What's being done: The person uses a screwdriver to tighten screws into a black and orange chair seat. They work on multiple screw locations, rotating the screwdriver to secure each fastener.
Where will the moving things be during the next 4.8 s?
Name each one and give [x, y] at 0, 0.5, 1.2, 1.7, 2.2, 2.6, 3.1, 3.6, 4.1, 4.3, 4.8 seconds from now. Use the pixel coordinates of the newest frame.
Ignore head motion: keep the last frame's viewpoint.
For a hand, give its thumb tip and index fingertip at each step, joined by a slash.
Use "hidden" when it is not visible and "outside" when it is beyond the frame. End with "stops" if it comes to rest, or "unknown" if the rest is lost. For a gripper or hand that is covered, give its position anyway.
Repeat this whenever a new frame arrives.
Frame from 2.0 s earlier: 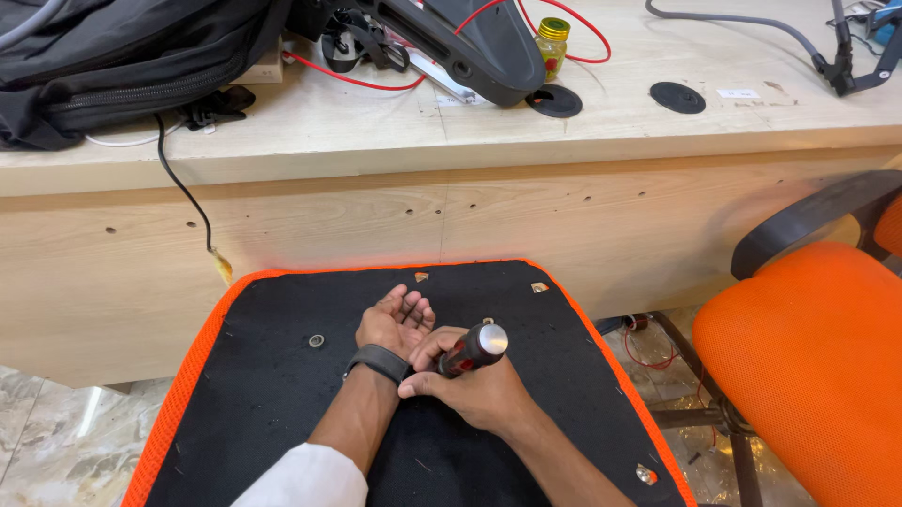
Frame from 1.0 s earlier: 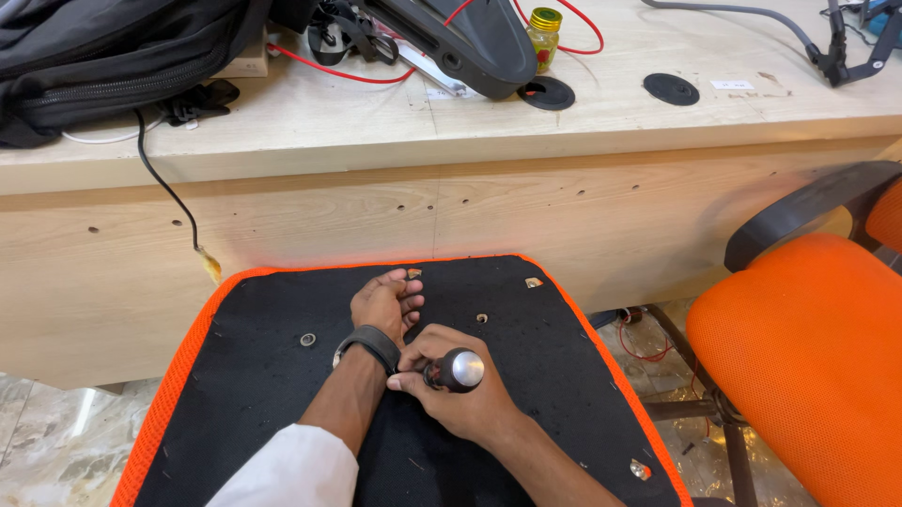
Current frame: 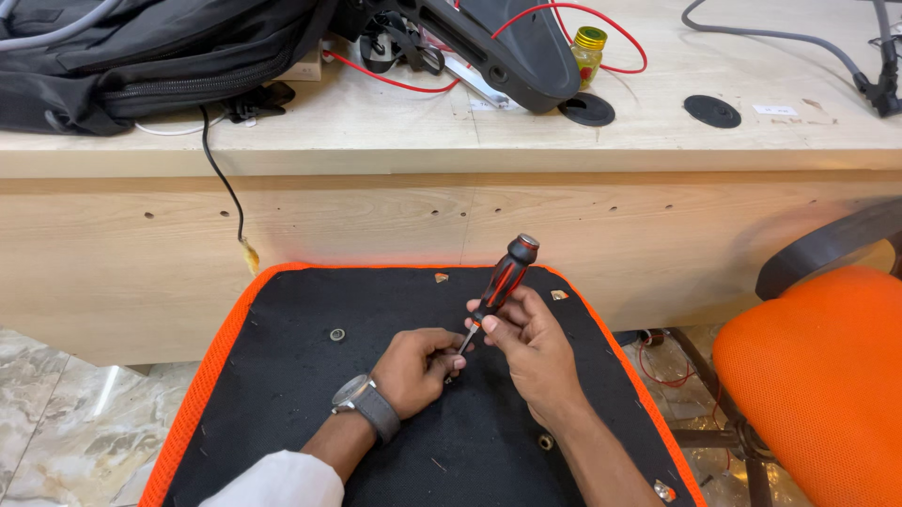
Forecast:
red and black screwdriver: [498, 289] [496, 290] [493, 291] [516, 308] [518, 310] [519, 309] [513, 304] [518, 305] [513, 308] [516, 306] [504, 301]
left hand: [456, 358]/[464, 350] [465, 365]/[465, 351] [466, 367]/[463, 354] [466, 367]/[472, 357] [472, 369]/[475, 356] [470, 367]/[475, 352] [464, 365]/[471, 351] [466, 366]/[470, 354] [463, 365]/[464, 365] [469, 367]/[464, 362] [470, 371]/[460, 358]
right hand: [485, 318]/[487, 292] [487, 321]/[491, 287] [470, 340]/[471, 311] [485, 333]/[489, 302] [493, 340]/[496, 301] [494, 344]/[493, 305] [494, 336]/[492, 298] [496, 330]/[504, 286] [483, 330]/[495, 283] [476, 328]/[487, 303] [471, 337]/[478, 306]

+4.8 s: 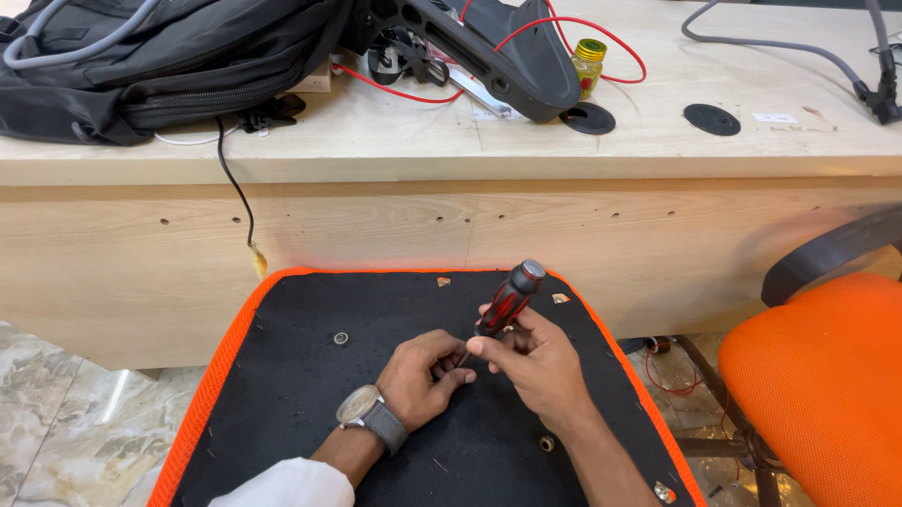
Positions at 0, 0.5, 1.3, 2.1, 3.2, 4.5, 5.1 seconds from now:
right hand: [473, 341]/[479, 310] [475, 344]/[486, 323] [492, 336]/[493, 303] [478, 340]/[486, 312] [477, 346]/[494, 317] [491, 334]/[493, 292] [475, 342]/[485, 318]

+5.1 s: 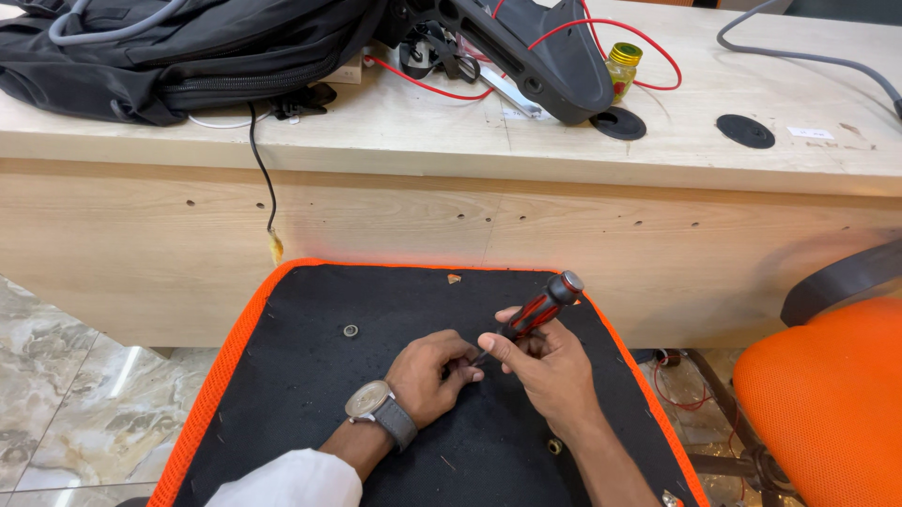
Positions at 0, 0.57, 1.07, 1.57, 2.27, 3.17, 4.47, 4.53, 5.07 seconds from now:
right hand: [489, 341]/[500, 318] [480, 342]/[491, 328] [484, 341]/[494, 313] [486, 337]/[499, 323] [514, 348]/[517, 295] [506, 336]/[511, 298] [496, 343]/[507, 319] [502, 340]/[510, 309] [500, 341]/[503, 313]

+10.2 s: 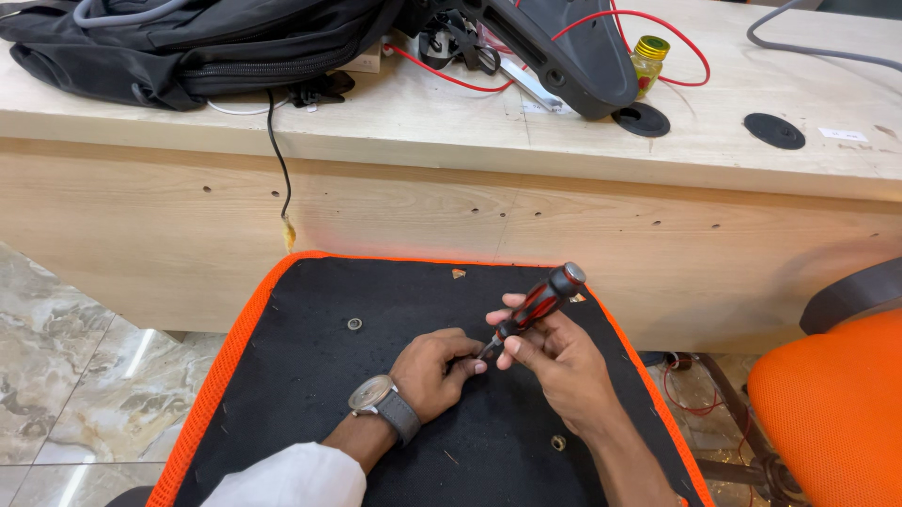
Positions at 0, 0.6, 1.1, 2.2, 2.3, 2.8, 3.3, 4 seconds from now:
red and black screwdriver: [536, 306] [542, 310] [544, 306] [549, 307] [557, 317] [554, 313] [546, 311] [558, 314]
right hand: [507, 339]/[506, 301] [504, 339]/[511, 314] [511, 336]/[517, 313] [514, 333]/[521, 307] [503, 339]/[517, 325] [503, 335]/[517, 320] stops

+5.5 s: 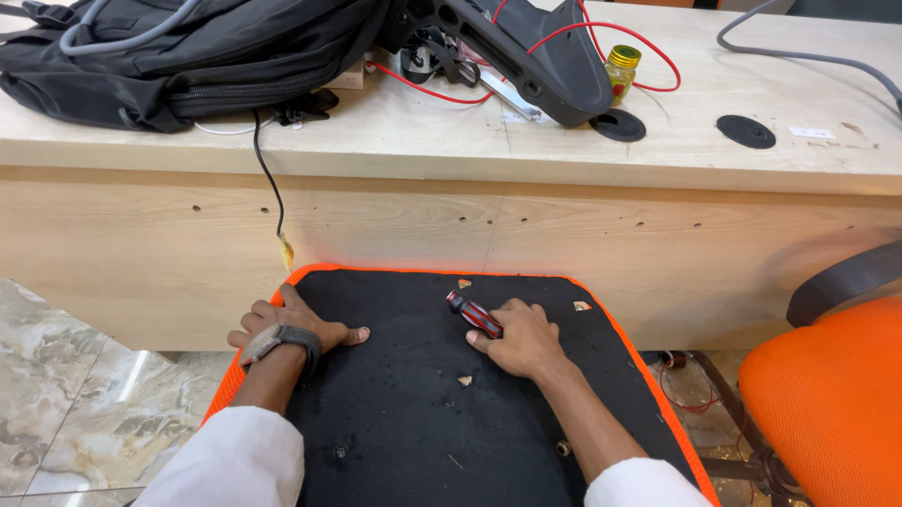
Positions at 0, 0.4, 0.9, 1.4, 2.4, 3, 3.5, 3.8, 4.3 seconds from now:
red and black screwdriver: [478, 317] [457, 314] [591, 310] [595, 293] [525, 272] [498, 279] [491, 281] [487, 288] [474, 277]
black and orange chair seat: [444, 406] [451, 413] [453, 412] [458, 404] [608, 427] [599, 427] stops
left hand: [366, 335]/[285, 297] [366, 347]/[283, 307] [362, 345]/[274, 310] [350, 340]/[269, 310] [455, 382]/[355, 354] [457, 374]/[467, 361] [460, 370]/[464, 351] [460, 371]/[458, 353] [458, 365]/[463, 347]
right hand: [472, 339]/[488, 328] [453, 336]/[471, 331] [573, 326]/[585, 321] [586, 320]/[593, 310] [526, 301]/[534, 301] [470, 281]/[484, 303] [456, 291]/[477, 300] [464, 311]/[462, 292] [446, 306]/[458, 287]

